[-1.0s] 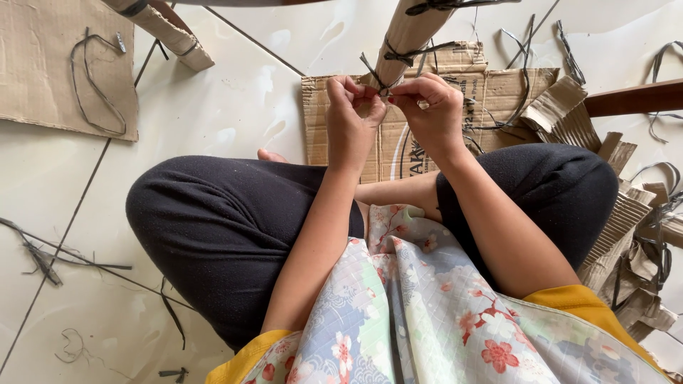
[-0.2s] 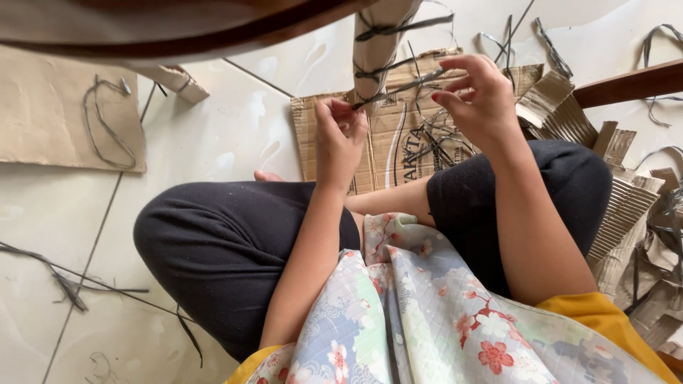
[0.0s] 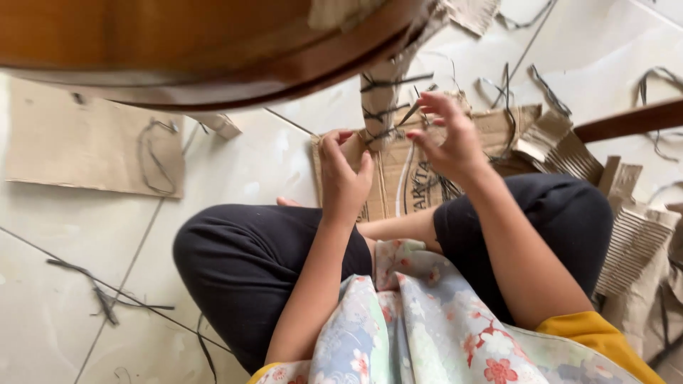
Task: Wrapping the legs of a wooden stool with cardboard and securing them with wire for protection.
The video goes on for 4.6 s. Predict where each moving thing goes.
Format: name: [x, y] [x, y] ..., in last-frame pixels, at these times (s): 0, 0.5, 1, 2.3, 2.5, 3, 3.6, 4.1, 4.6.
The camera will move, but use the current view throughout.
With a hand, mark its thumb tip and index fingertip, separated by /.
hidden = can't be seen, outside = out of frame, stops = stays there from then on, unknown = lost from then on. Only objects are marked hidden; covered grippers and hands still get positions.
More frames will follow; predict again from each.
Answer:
round wooden stool with cardboard-wrapped legs: [213, 43] outside outside outside outside outside [72, 39] [51, 6] [29, 4]
dark grey tie wire: [393, 128] [376, 138] [376, 138] hidden hidden hidden hidden hidden hidden
left hand: [366, 154]/[348, 135] [232, 144]/[164, 114] [234, 144]/[177, 105] [199, 154]/[169, 150] [186, 156]/[153, 149] [377, 165]/[347, 138] [366, 112]/[348, 67] [359, 170]/[355, 135] [280, 197]/[223, 225]
right hand: [408, 133]/[423, 96] [367, 115]/[375, 92] [359, 134]/[368, 121] [210, 159]/[216, 143] [226, 149]/[224, 137] [335, 113]/[346, 87] [336, 51]/[342, 25] [350, 93]/[363, 71] [354, 98]/[369, 65]

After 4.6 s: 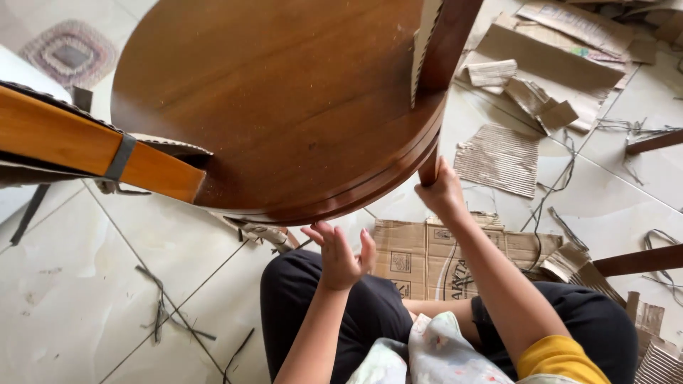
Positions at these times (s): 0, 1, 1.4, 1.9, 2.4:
round wooden stool with cardboard-wrapped legs: [283, 101] [335, 93] [326, 95] [340, 87] [385, 77]
left hand: [361, 233]/[337, 226] [367, 244]/[350, 220] [345, 240]/[328, 207] [340, 234]/[312, 192] [358, 207]/[324, 158]
right hand: [419, 189]/[432, 171] [424, 229]/[437, 218] [412, 222]/[424, 211] [405, 226]/[418, 216] [409, 217]/[428, 219]

